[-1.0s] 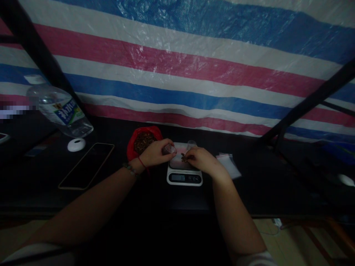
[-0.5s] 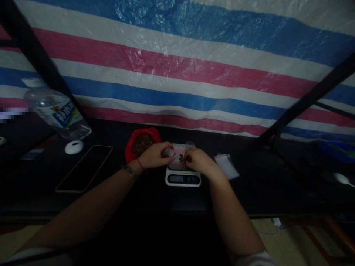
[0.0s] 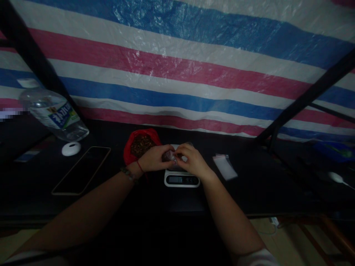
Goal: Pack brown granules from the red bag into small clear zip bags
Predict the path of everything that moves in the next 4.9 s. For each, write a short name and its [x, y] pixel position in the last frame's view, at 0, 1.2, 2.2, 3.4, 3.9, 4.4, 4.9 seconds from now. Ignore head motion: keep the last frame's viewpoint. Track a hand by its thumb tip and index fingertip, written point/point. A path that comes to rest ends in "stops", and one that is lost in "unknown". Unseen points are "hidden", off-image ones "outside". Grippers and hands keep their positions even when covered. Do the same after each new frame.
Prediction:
small clear zip bag with brown granules: [169, 156] [161, 147] [168, 157] [177, 150] [173, 143] [176, 146] [176, 151]
left hand: [174, 163]/[175, 154] [169, 149]/[168, 146] [174, 162]/[175, 157] [174, 153]/[173, 145] [175, 154]/[174, 147] [175, 159]/[176, 153] [175, 156]/[176, 152]
right hand: [177, 158]/[173, 156] [180, 162]/[175, 162] [171, 157]/[169, 156] [180, 149]/[181, 140] [174, 154]/[175, 148] [177, 149]/[177, 149] [182, 146]/[182, 145]

